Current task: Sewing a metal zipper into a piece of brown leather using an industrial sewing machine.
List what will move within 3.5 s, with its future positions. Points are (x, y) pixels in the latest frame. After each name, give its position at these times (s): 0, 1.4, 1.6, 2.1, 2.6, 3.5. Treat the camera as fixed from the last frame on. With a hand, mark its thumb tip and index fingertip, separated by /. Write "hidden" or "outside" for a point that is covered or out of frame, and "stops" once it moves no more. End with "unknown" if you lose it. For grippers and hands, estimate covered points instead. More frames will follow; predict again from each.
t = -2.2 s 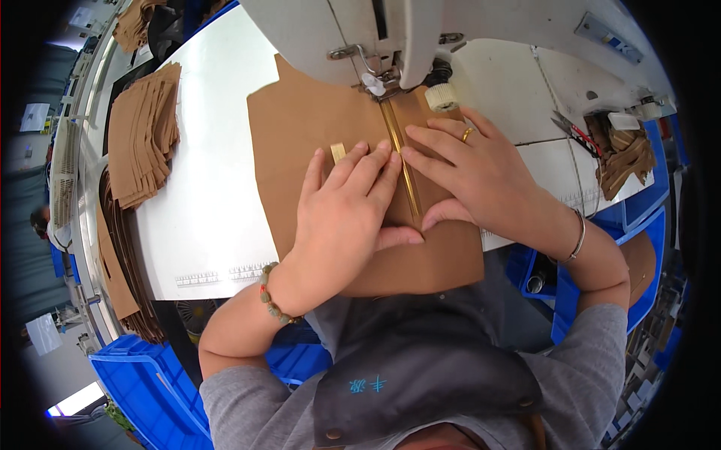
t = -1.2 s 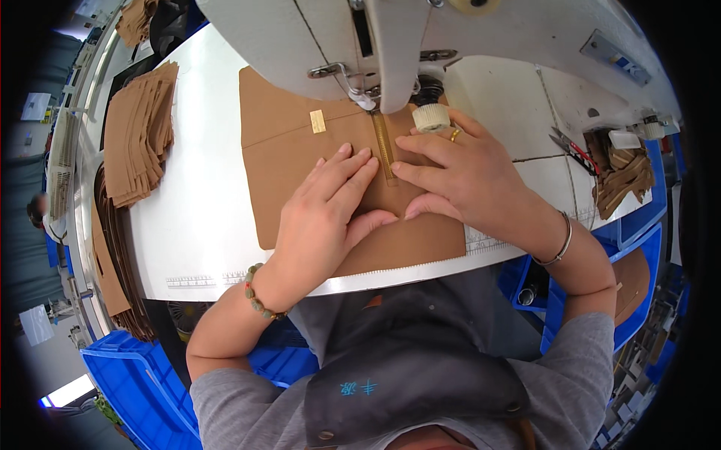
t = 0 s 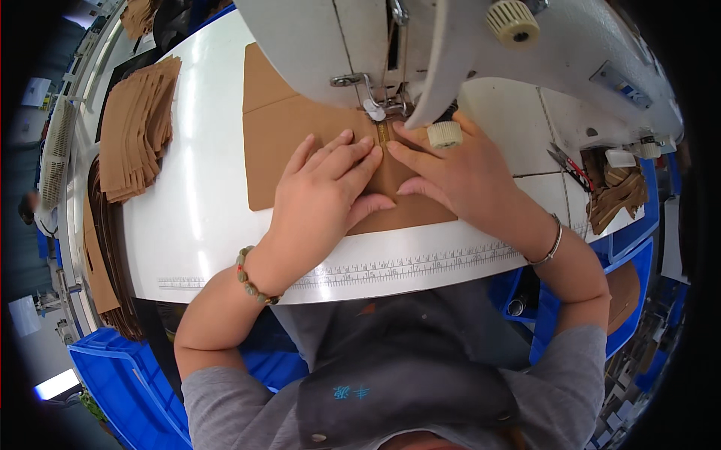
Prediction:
brown leather panel with metal zipper: (344, 130) (340, 118) (340, 114) (340, 112) (341, 110) (330, 102)
left hand: (384, 202)/(374, 148) (386, 199)/(376, 141) (386, 190)/(374, 135) (385, 186)/(370, 132) (386, 184)/(370, 131) (392, 177)/(378, 128)
right hand: (403, 191)/(397, 149) (402, 176)/(399, 140) (403, 168)/(398, 134) stops

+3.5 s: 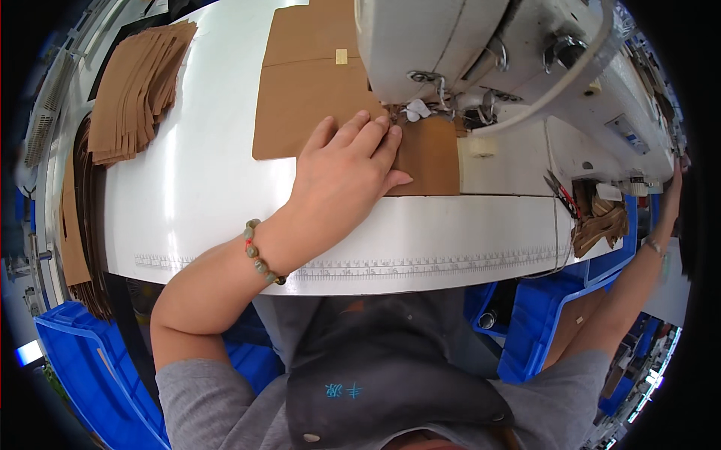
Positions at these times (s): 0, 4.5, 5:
brown leather panel with metal zipper: (351, 94) (444, 134) (444, 134)
left hand: (399, 179)/(393, 128) (381, 329)/(394, 322) (358, 310)/(354, 307)

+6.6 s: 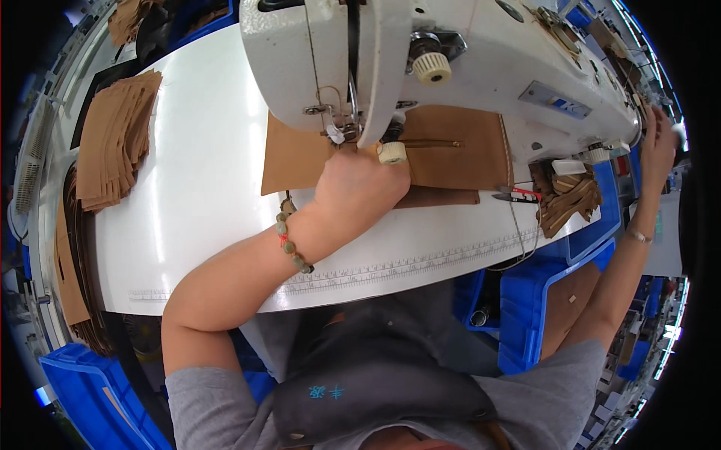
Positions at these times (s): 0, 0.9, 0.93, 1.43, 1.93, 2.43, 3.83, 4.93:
brown leather panel with metal zipper: (410, 146) (425, 159) (426, 159) (417, 161) (409, 160) (385, 145) (377, 134) (359, 138)
left hand: (372, 168)/(375, 166) (380, 185)/(403, 152) (379, 186)/(405, 151) (343, 195)/(374, 164) (343, 196)/(365, 167) (326, 174)/(341, 152) (299, 208)/(300, 174) (273, 80)/(267, 66)
right hand: (651, 116)/(652, 106) (401, 235)/(374, 203) (406, 223)/(382, 190) (448, 179)/(438, 153) (460, 156)/(457, 143) (494, 228)/(510, 170) (377, 167)/(362, 148) (377, 188)/(361, 157)

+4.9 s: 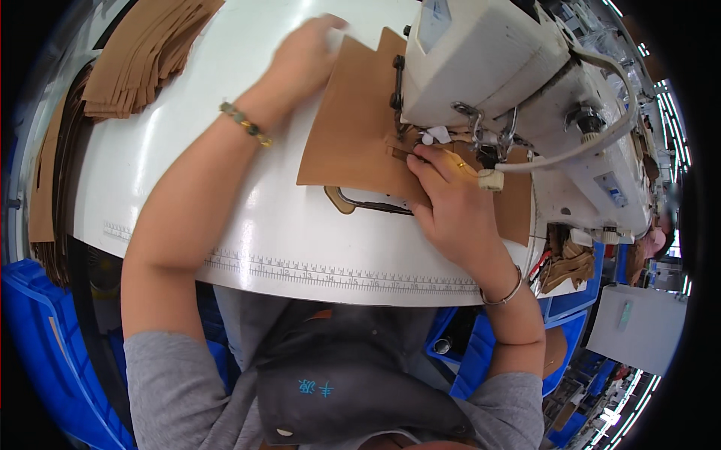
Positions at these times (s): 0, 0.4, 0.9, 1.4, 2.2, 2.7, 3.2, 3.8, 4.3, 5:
brown leather panel with metal zipper: (415, 142) (423, 152) (427, 155) (428, 157) (426, 157) (427, 155) (429, 158) (446, 164) stops
left hand: (351, 49)/(347, 33) (372, 191)/(384, 158) (390, 191)/(396, 153) (390, 191)/(395, 157) (383, 184)/(397, 156) (384, 186)/(393, 157) (387, 188)/(396, 153) (373, 185)/(383, 153) (375, 185)/(386, 150) (378, 180)/(385, 147)
right hand: (418, 197)/(415, 161) (404, 210)/(412, 155) (422, 236)/(436, 167) (661, 219)/(655, 222) (654, 225)/(648, 221) (648, 229)/(642, 220) (640, 255)/(640, 240) (403, 191)/(417, 167) (400, 190)/(419, 175) (403, 183)/(420, 164)

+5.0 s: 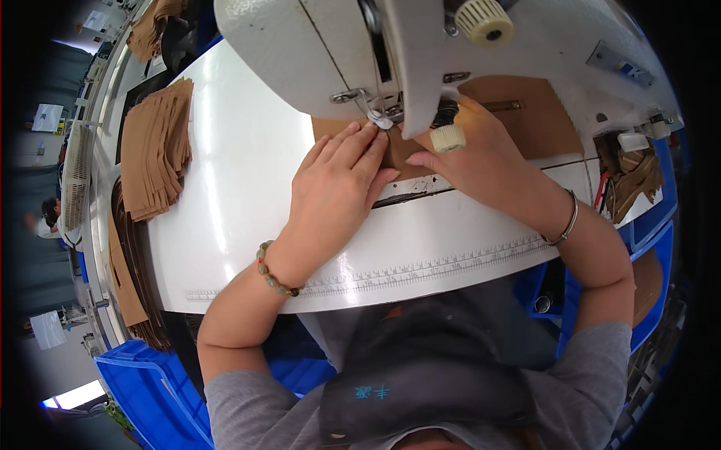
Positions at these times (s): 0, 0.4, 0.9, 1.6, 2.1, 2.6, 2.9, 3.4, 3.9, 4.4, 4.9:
brown leather panel with metal zipper: (446, 124) (448, 119) (451, 119) (444, 221) (447, 219) (447, 220) (445, 220) (447, 216) (447, 208) (444, 217) (442, 216)
left hand: (389, 173)/(380, 140) (388, 169)/(380, 138) (388, 168)/(380, 141) (374, 184)/(365, 143) (396, 210)/(380, 148) (398, 211)/(384, 149) (400, 215)/(383, 147) (400, 214)/(385, 149) (389, 208)/(385, 158) (352, 269)/(346, 257) (390, 299)/(403, 284)
right hand: (415, 165)/(424, 138) (414, 164)/(421, 134) (412, 165)/(419, 137) (418, 196)/(420, 160) (415, 206)/(409, 149) (422, 203)/(425, 149) (418, 214)/(414, 148) (419, 215)/(411, 145) (436, 313)/(418, 261) (470, 319)/(431, 286) (467, 321)/(429, 286)

